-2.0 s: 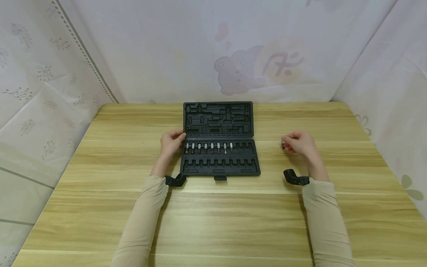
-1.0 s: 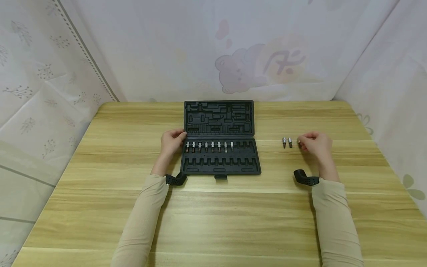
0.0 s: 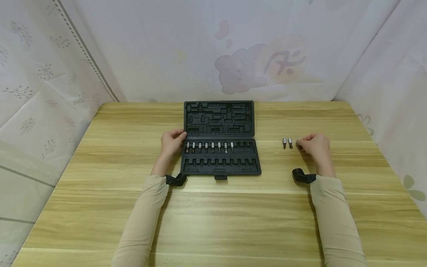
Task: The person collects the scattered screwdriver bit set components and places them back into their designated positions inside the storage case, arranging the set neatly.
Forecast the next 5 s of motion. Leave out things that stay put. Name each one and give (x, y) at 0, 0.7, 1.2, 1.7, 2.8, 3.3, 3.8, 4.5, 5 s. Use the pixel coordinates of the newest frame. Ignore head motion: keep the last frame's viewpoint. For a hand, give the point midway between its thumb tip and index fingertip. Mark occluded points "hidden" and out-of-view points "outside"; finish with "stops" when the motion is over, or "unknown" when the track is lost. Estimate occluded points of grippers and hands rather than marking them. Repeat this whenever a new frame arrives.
silver and black socket bit: (299, 145) (293, 147) (287, 148) (278, 146) (257, 145) (244, 146) (239, 146) stops
right hand: (308, 143) (302, 144) (295, 146) (287, 146) (264, 143) (252, 145) (247, 147) (249, 145) (251, 140)

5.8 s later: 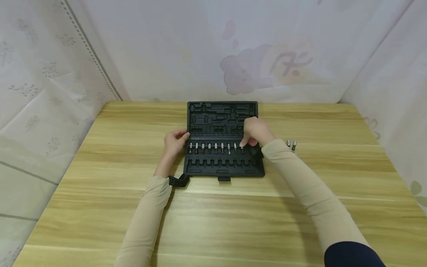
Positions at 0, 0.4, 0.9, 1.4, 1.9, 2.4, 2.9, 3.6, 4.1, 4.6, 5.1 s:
silver and black socket bit: (294, 145) (294, 145) (294, 145) hidden hidden hidden (294, 146) (296, 146) (294, 147) (283, 145) (269, 146)
right hand: (252, 141) (252, 146) (259, 140) (271, 140) (282, 140) (295, 142) (301, 143) (305, 146) (302, 148) (292, 146) (277, 145)

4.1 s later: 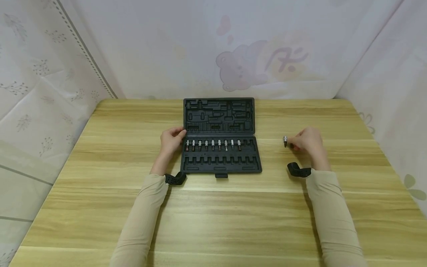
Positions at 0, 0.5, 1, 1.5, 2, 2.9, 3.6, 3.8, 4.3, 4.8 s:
silver and black socket bit: (291, 143) (280, 142) (266, 142) (252, 141) (245, 143) stops
right hand: (298, 144) (288, 142) (274, 141) (259, 141) (254, 143) (257, 140) (261, 137) (266, 136) (278, 136) (288, 136)

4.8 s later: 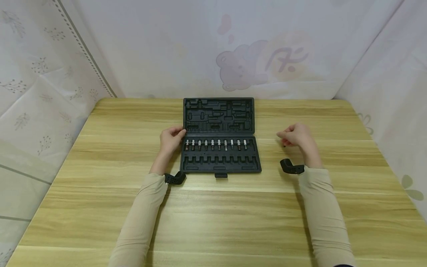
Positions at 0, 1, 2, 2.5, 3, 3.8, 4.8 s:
silver and black socket bit: (284, 144) (287, 142) (278, 143) (266, 143) (255, 142) (251, 144) (251, 143)
right hand: (288, 136) (296, 143) (288, 143) (276, 143) (263, 143) stops

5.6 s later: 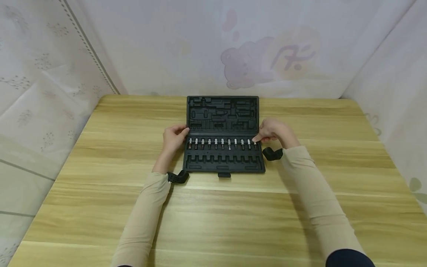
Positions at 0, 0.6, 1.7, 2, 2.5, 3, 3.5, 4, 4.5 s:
black plastic bit storage case: (223, 135) (224, 135) (223, 134) (223, 134) (224, 137) (224, 142) (224, 149) (224, 151) (224, 153)
left hand: (195, 127) (194, 123) (195, 110) (193, 111) (192, 116) (192, 124) (191, 135) (189, 144) (196, 152)
right hand: (265, 138) (265, 119) (267, 110) (270, 110) (271, 114) (273, 123) (276, 135) (276, 149) (272, 156)

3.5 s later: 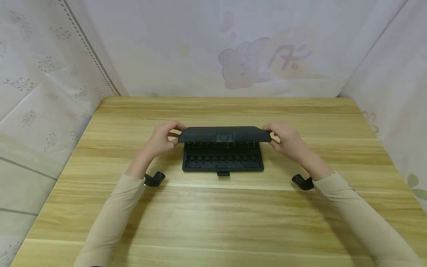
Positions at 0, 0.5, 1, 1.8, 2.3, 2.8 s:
left hand: (191, 135) (189, 143) (196, 151) (198, 153) (226, 165) (226, 167)
right hand: (273, 134) (274, 147) (270, 154) (234, 169) (234, 166) (234, 164)

